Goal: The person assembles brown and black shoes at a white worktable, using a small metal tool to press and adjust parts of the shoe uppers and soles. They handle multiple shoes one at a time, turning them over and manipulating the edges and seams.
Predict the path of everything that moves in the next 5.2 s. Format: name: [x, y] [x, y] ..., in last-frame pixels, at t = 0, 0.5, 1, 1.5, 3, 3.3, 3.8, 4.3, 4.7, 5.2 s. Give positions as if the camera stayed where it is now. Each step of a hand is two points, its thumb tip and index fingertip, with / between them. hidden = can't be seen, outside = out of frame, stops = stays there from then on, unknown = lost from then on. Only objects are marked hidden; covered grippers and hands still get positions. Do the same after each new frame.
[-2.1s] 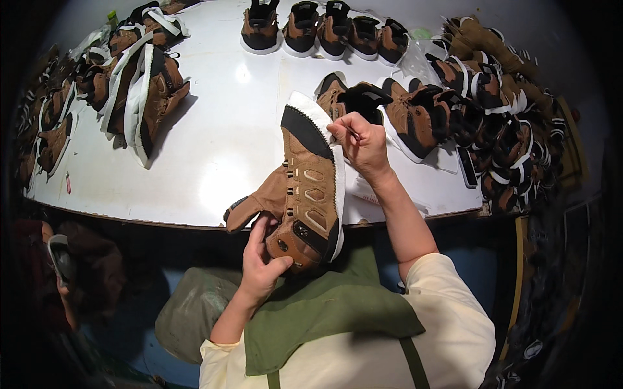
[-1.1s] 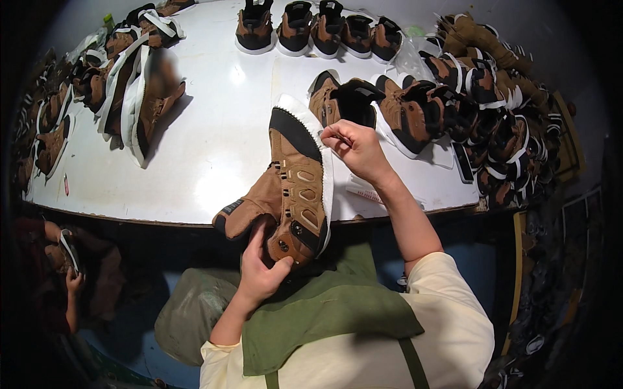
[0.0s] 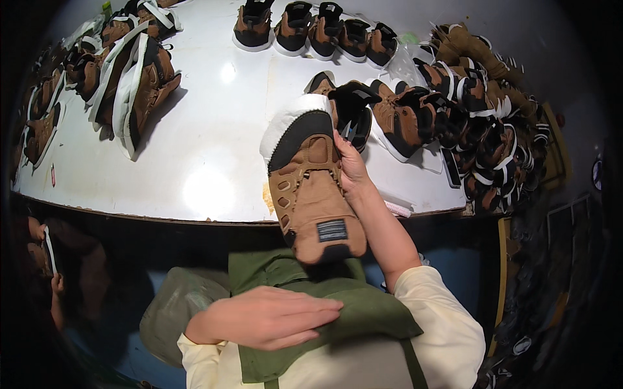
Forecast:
brown and black shoe upper: [310, 180] [305, 188] [299, 193] [290, 196] [288, 198] [293, 197] [300, 202] [303, 200] stops
left hand: [317, 329]/[332, 299] [257, 156]/[267, 156] [245, 164]/[252, 163] [233, 171]/[243, 165] [229, 175]/[240, 167] [235, 170]/[246, 167] [244, 164]/[249, 165] [244, 163]/[251, 162] [245, 164]/[253, 163] [251, 195]/[262, 185]
right hand: [335, 131]/[320, 130] [318, 135]/[302, 137] [313, 136]/[302, 138] [317, 136]/[315, 141] [312, 138]/[309, 140] [313, 137]/[312, 141] [309, 136]/[303, 142] [303, 139]/[295, 146] stops

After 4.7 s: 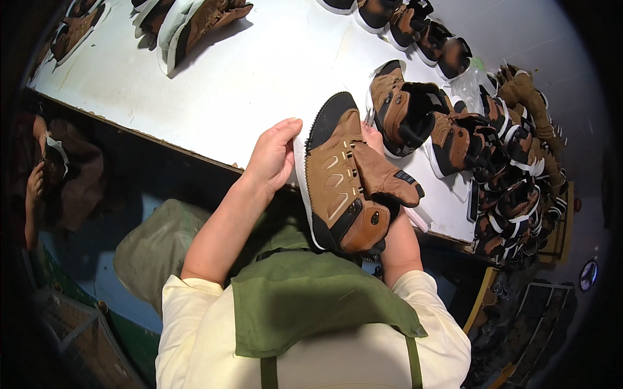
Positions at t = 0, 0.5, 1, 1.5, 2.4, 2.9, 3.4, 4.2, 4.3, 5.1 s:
brown and black shoe upper: [343, 177] [342, 177] [342, 178] [336, 173] [310, 159] [313, 164] [329, 150] [338, 142] [340, 140] [335, 134]
small metal thread snips: hidden hidden hidden hidden hidden [378, 186] [400, 154] [408, 133] [409, 132] [416, 131]
left hand: [298, 121]/[306, 123] [294, 156]/[307, 149] [310, 174]/[315, 163] [300, 161]/[308, 153] [267, 135]/[280, 126] [266, 137]/[281, 129] [281, 149]/[282, 129] [300, 173]/[294, 139] [306, 183]/[302, 150] [283, 169]/[280, 154]
right hand: [357, 116]/[347, 126] [357, 114]/[347, 123] [357, 115]/[348, 126] [355, 112]/[342, 118] [358, 185]/[352, 179] [355, 181]/[349, 179] [378, 149]/[372, 152] [386, 124]/[381, 134] [388, 120]/[381, 129] [393, 139]/[376, 139]

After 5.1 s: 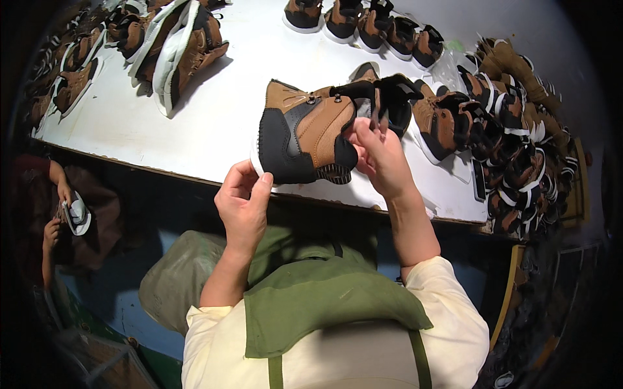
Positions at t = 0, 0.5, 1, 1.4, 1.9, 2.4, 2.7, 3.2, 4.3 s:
brown and black shoe upper: [307, 134] [305, 126] [312, 105] [304, 108] [304, 107] [307, 108] [310, 107] [308, 110] [324, 138]
small metal thread snips: [379, 115] [382, 140] [403, 84] [398, 65] [394, 56] [397, 57] [397, 58] [392, 86] [383, 188]
left hand: [268, 173]/[265, 161] [263, 155]/[260, 147] [279, 132]/[255, 110] [286, 127]/[251, 97] [274, 119]/[250, 95] [275, 122]/[253, 95] [275, 123]/[258, 95] [273, 131]/[259, 98] [274, 180]/[278, 167]
right hand: [357, 126]/[346, 132] [344, 152]/[344, 116] [354, 88]/[356, 62] [344, 72]/[347, 57] [341, 66]/[345, 52] [344, 65]/[347, 56] [346, 65]/[350, 56] [341, 87]/[351, 70] [345, 176]/[365, 154]

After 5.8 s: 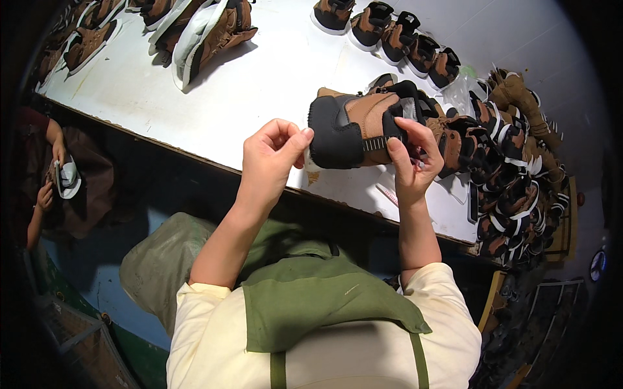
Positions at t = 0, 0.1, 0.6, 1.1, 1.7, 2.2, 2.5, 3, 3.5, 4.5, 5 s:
brown and black shoe upper: [350, 128] [349, 126] [344, 109] [358, 123] [354, 136] [344, 139] [339, 142] [335, 147] [326, 152] [328, 135] [307, 151]
small metal thread snips: [419, 161] [417, 151] [414, 93] [399, 39] [396, 54] [367, 58] [348, 63] [323, 63] [308, 62] [304, 49] [303, 66]
left hand: [308, 131]/[301, 141] [306, 122]/[301, 133] [290, 104]/[293, 110] [315, 120]/[303, 117] [297, 139]/[299, 137] [287, 143]/[287, 132] [281, 145]/[281, 137] [270, 148]/[259, 146] [257, 149]/[247, 148] [260, 165]/[255, 165] [243, 188]/[238, 191]
right hand: [388, 139]/[399, 121] [386, 132]/[396, 114] [378, 90]/[380, 74] [369, 61]/[365, 58] [366, 76]/[363, 73] [340, 80]/[340, 80] [326, 87]/[327, 87] [304, 91]/[307, 88] [291, 92]/[295, 88] [294, 77]/[286, 75] [294, 83]/[284, 87]

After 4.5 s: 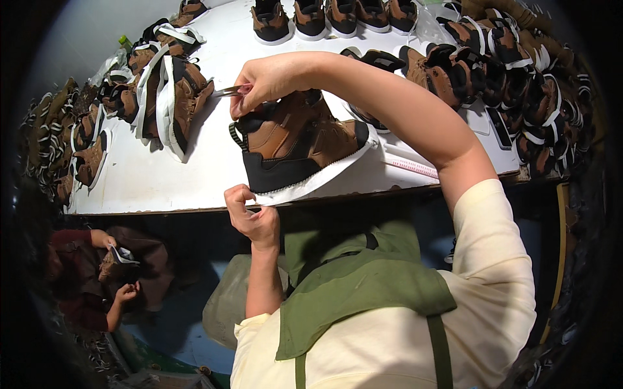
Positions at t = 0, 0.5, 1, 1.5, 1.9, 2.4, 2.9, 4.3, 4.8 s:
brown and black shoe upper: [292, 148] [295, 167] [298, 180] [269, 188] [303, 132] [326, 107] [303, 118] [343, 71] [343, 71]
small metal thread snips: [232, 91] [254, 96] [251, 119] [258, 97] [372, 152] [308, 175] [378, 118] hidden [346, 125]
brown and black shoe upper with blue tag: [375, 62] [375, 62] [375, 62] [375, 62] [375, 62] [375, 62] [371, 80] [401, 74] [398, 73]
brown and black shoe upper: [183, 102] [183, 102] [183, 102] [183, 102] [183, 102] [183, 102] [183, 102] [183, 102] [194, 88]
left hand: [259, 196]/[250, 199] [263, 217]/[259, 222] [270, 236]/[267, 237] [246, 237]/[238, 235] [307, 197]/[307, 226] [302, 191]/[285, 169] [303, 157]/[279, 136] [297, 67]/[282, 55] [186, 107]/[182, 105]
right hand: [236, 119]/[234, 118] [253, 115]/[251, 122] [249, 137]/[250, 144] [253, 196]/[260, 154] [373, 165]/[384, 125] [318, 161]/[319, 157] [381, 114]/[378, 98] [413, 95]/[416, 80] [343, 127]/[337, 121]

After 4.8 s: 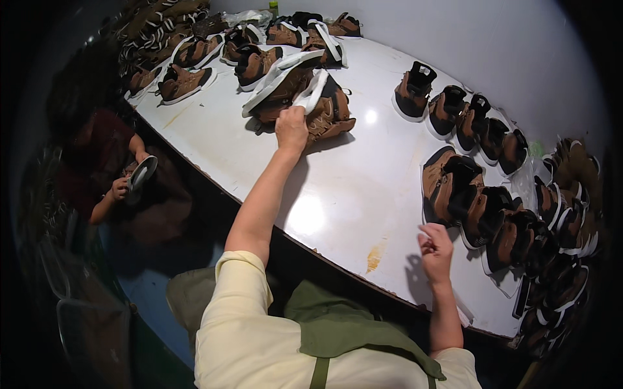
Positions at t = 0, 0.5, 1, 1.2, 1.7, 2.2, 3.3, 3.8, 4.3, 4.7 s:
small metal thread snips: [425, 236] [418, 215] [420, 172] [420, 178] [404, 213] [424, 227] [375, 290] [417, 226] [398, 234] [396, 236]
brown and black shoe upper: [323, 109] [377, 190] [377, 190] [371, 194] [346, 208] [358, 229] [355, 222] [356, 245] [374, 269] [374, 271]
nested stack of brown shoe uppers: [277, 89] [291, 90] [291, 95] [314, 104] [328, 118] [344, 140] stops
left hand: [304, 117]/[302, 113] [285, 101]/[265, 91] [264, 105]/[267, 100] [288, 119]/[287, 114] [294, 147]/[291, 138] [336, 223]/[336, 201] [304, 201]/[318, 183] [338, 211]/[346, 205] [359, 224]/[346, 205] [377, 202]/[373, 201]
right hand: [421, 236]/[421, 229] [410, 213]/[414, 205] [416, 178]/[422, 173] [411, 174]/[409, 180] [389, 212]/[389, 219] [410, 226]/[412, 224] [354, 284]/[365, 295] [395, 222]/[398, 214] [381, 233]/[389, 224] [380, 239]/[390, 224]

